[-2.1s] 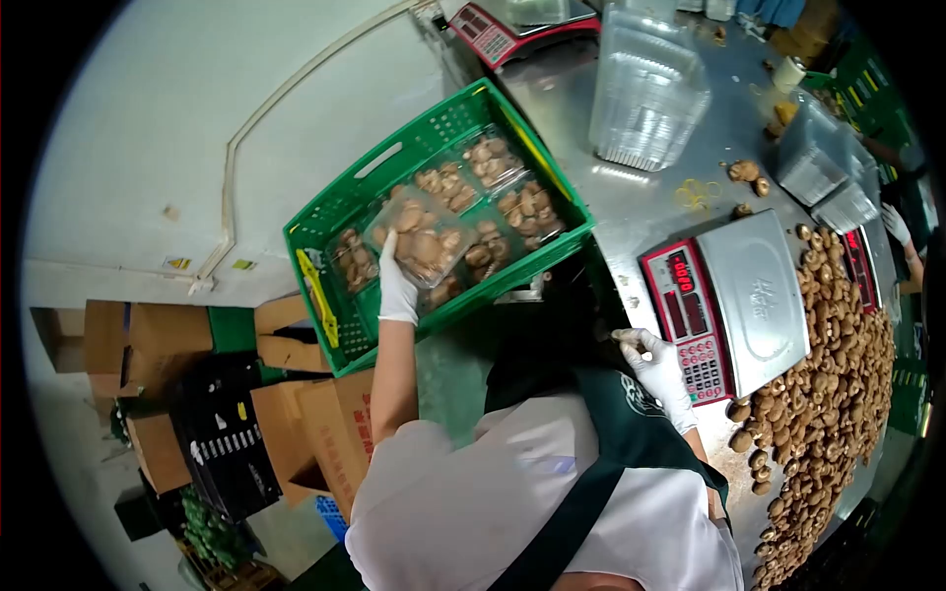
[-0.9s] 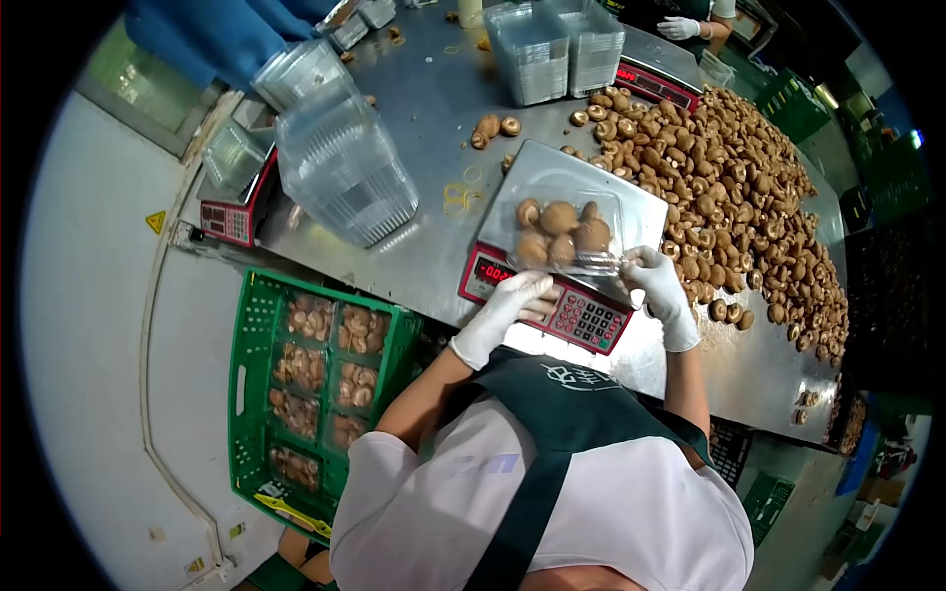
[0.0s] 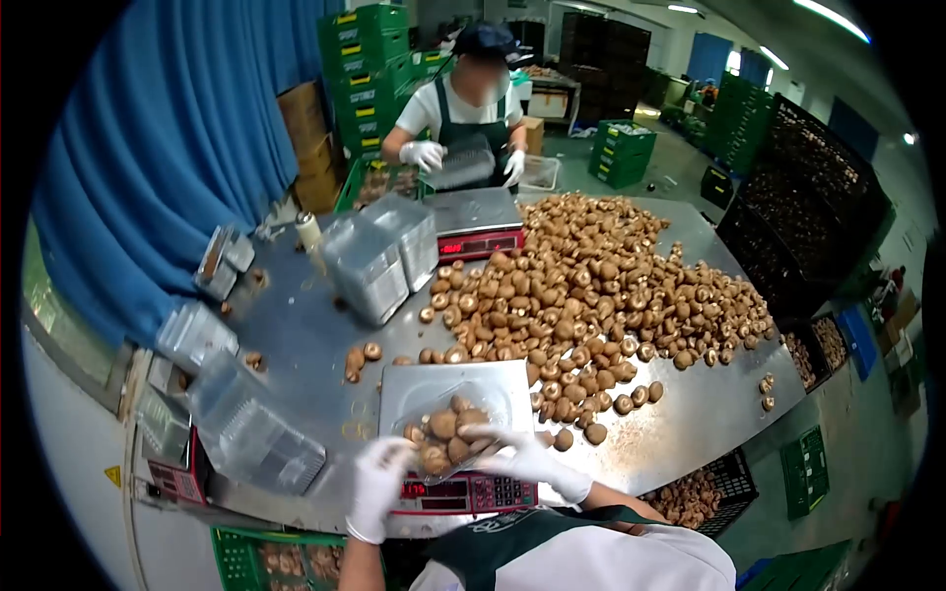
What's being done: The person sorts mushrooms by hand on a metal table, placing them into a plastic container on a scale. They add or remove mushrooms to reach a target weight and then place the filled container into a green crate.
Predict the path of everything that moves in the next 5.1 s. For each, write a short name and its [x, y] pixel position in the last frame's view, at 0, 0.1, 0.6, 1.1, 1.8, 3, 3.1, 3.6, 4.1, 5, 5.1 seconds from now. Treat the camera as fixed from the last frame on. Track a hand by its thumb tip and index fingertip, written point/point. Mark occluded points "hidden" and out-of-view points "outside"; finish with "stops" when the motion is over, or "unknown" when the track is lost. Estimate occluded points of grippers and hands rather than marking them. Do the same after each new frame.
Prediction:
clear clamshell box of large mushrooms: [448, 436] [452, 430] [473, 437] [483, 447] [526, 481] [570, 521] [569, 521] [554, 520] [530, 520] [419, 578] [391, 587]
left hand: [410, 452]/[410, 446] [459, 468]/[459, 460] [493, 439]/[488, 422] [475, 442]/[464, 428] [486, 488]/[503, 461] [553, 515]/[553, 492] [552, 514]/[555, 493] [534, 517]/[538, 494] [503, 528]/[507, 497] [421, 587]/[428, 584] outside
right hand: [475, 462]/[467, 438] [463, 474]/[456, 456] [515, 450]/[500, 453] [519, 444]/[512, 432] [543, 434]/[529, 435] [635, 499]/[634, 497] [632, 504]/[628, 501] [606, 517]/[603, 518] [635, 497]/[623, 494] outside [448, 588]/[440, 590]

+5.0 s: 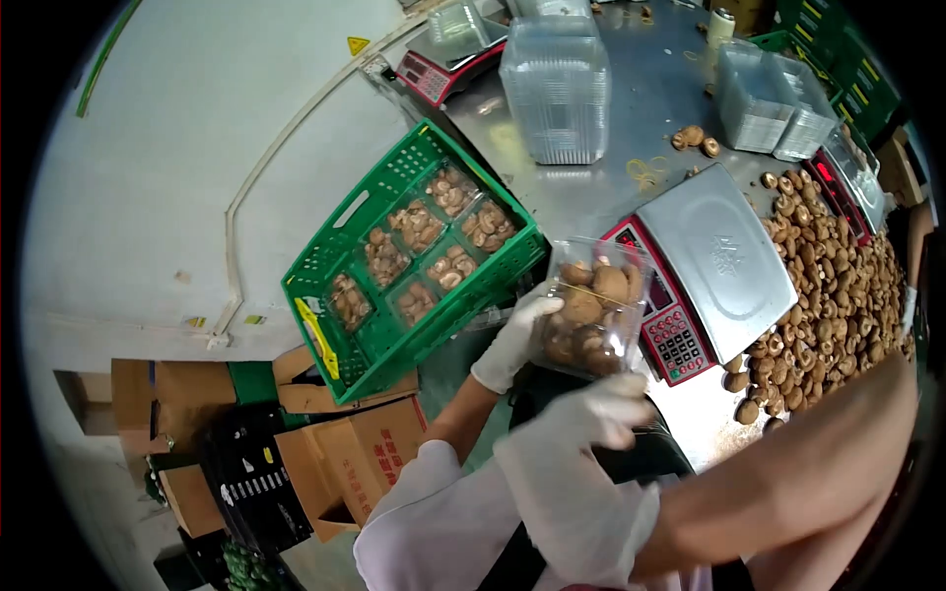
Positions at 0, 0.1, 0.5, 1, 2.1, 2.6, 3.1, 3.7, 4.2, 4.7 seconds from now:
clear clamshell box of large mushrooms: [591, 307] [581, 280] [395, 267] [368, 329] hidden hidden hidden hidden hidden hidden
clear plastic clamshell container: hidden hidden hidden hidden hidden hidden [556, 89] [711, 137] [744, 264] [737, 262]
left hand: [583, 315]/[588, 321] [581, 317]/[592, 337] [367, 278]/[380, 268] [347, 339]/[353, 340] [681, 522]/[719, 514] [702, 102]/[732, 69] [530, 75]/[541, 65] [697, 202]/[701, 197] [742, 333]/[761, 317] [738, 390]/[751, 360]
right hand: [637, 380]/[640, 373] [617, 343]/[605, 336] [599, 227]/[599, 224] [629, 328]/[644, 320] [638, 431]/[644, 429] [643, 430]/[647, 431] [661, 438]/[663, 437] [702, 456]/[700, 456] [719, 438]/[719, 425] [754, 438]/[758, 429]

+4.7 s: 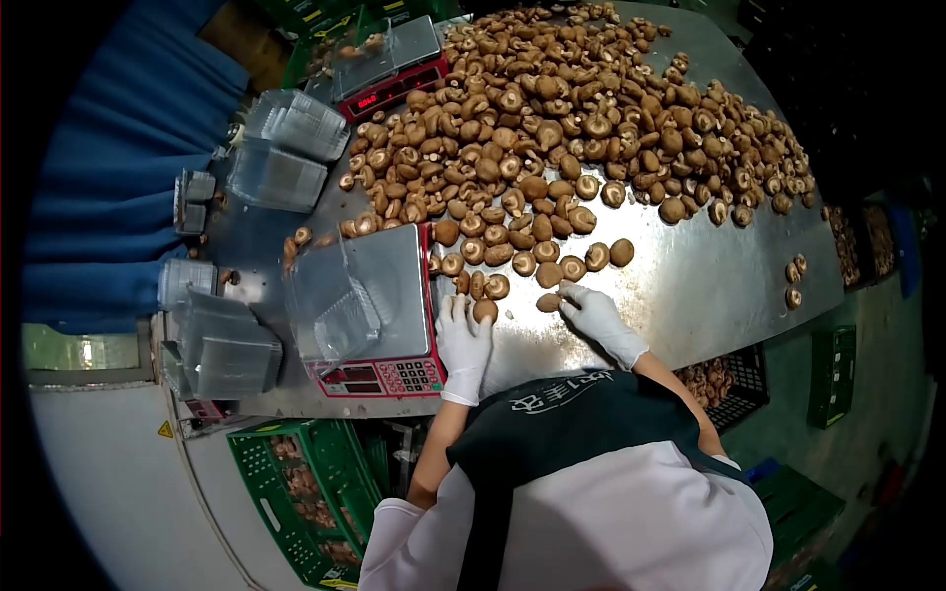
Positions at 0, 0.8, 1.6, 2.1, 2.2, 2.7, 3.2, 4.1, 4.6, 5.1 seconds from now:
handful of brown mushrooms: hidden hidden [548, 269] [556, 305] [556, 310] [556, 304] [559, 308] [312, 318] [295, 326] [295, 326]
left hand: [486, 320]/[460, 296] [536, 310]/[524, 286] [517, 296]/[477, 236] [545, 335]/[532, 286] [547, 351]/[532, 301] [554, 337]/[539, 294] [555, 331]/[550, 299] [321, 343]/[309, 299] [312, 322]/[287, 297] [312, 327]/[289, 305]
right hand: [561, 304]/[560, 290] [602, 317]/[595, 310] [584, 288]/[597, 217] [565, 333]/[568, 282] [566, 332]/[576, 283] [568, 317]/[559, 274] [573, 333]/[564, 288] [346, 333]/[315, 282] [409, 287]/[400, 255] [517, 261]/[520, 232]

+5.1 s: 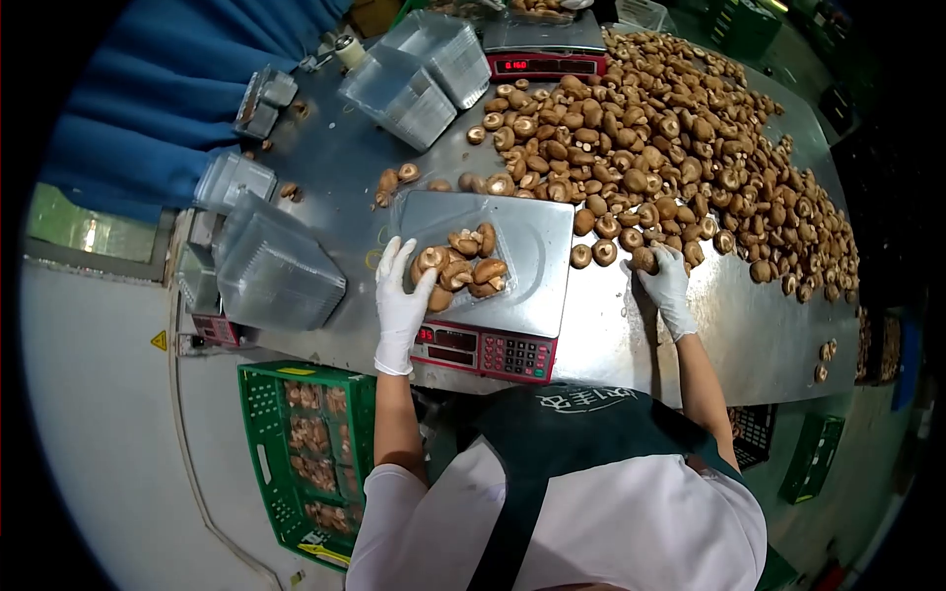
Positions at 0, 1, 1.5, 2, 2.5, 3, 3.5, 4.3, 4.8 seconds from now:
clear plastic clamshell container: [455, 259] [455, 259] [455, 259] [455, 259] [455, 259] [490, 277] [498, 278] [455, 390] [308, 427]
handful of brown mushrooms: [460, 266] [460, 266] [500, 287] [481, 288] [481, 288] [484, 284] [490, 287] [452, 398] [310, 433]
large brown mushroom: [645, 260] [586, 222] [561, 224] [513, 257] [515, 254] [514, 253] [520, 253] hidden hidden
left hand: [433, 274]/[412, 242] [414, 272]/[392, 244] [498, 283]/[510, 257] [446, 281]/[435, 256] [383, 205]/[395, 206] [447, 316]/[419, 289] [457, 333]/[452, 324] [408, 423]/[387, 382] [299, 451]/[304, 437]
right hand: [639, 272]/[650, 248] [582, 243]/[584, 199] [553, 238]/[560, 202] [517, 272]/[525, 230] [595, 228]/[596, 208] [565, 274]/[571, 249] [556, 299]/[560, 292] [502, 376]/[494, 355] [439, 430]/[438, 429]

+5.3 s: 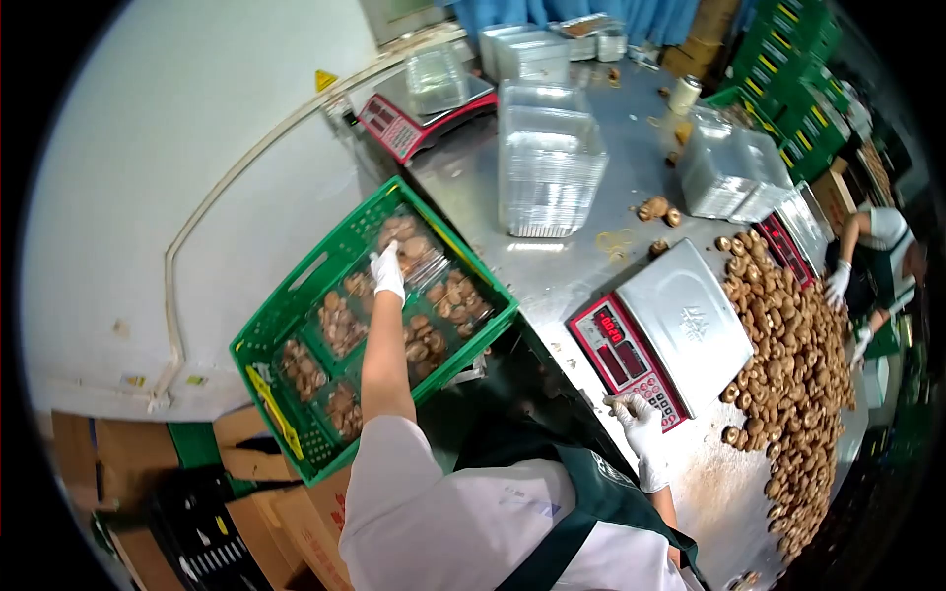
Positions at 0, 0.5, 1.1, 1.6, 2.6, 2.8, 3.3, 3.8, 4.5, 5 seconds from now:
clear plastic clamshell container: hidden [591, 181] [576, 172] [685, 308] [669, 304] stops
left hand: [394, 236]/[377, 250] [594, 167]/[602, 143] [573, 135]/[567, 126] [678, 357]/[680, 349] [703, 466]/[725, 445] [729, 444]/[748, 420] [720, 453]/[745, 430] [728, 424]/[736, 411] [730, 451]/[744, 435] [750, 451]/[743, 452]
right hand: [613, 403]/[611, 401] [648, 422]/[645, 417] [683, 470]/[677, 466] [726, 466]/[721, 464] [735, 463]/[751, 455] [765, 443]/[771, 435] [758, 427]/[763, 418] [750, 416]/[750, 406] [760, 437]/[755, 432] [763, 451]/[759, 444]

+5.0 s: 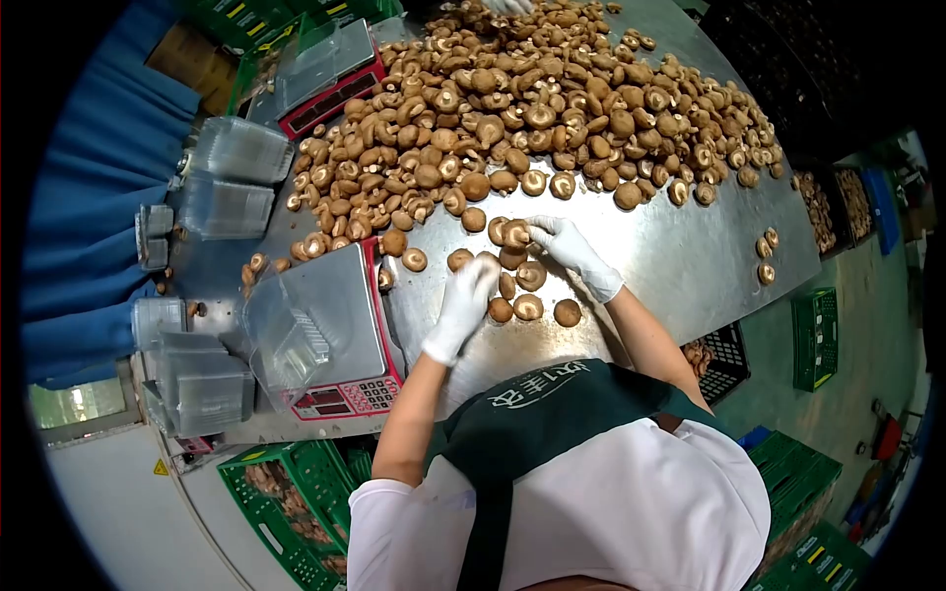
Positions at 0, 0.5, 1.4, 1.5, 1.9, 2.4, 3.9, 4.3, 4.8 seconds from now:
handful of brown mushrooms: [514, 269] [514, 269] [499, 226] [501, 225] [498, 216] [482, 206] [301, 343] stops
brown mushroom: hidden hidden hidden hidden hidden hidden hidden [475, 260] [475, 287]
brown mushroom: hidden hidden hidden hidden hidden hidden [256, 356] [256, 356] [249, 335]
left hand: [493, 273]/[491, 282] [454, 375]/[445, 337] [491, 256]/[473, 195] [494, 257]/[479, 200] [495, 252]/[477, 187] [477, 246]/[464, 179] [242, 368]/[233, 355] [263, 366]/[242, 347] [255, 342]/[234, 328]
right hand: [526, 231]/[519, 229] [560, 289]/[570, 243] [516, 242]/[507, 186] [514, 246]/[502, 188] [497, 229]/[498, 185] [479, 220]/[481, 196] [491, 265]/[478, 243] [466, 272]/[468, 238] [481, 244]/[469, 285]

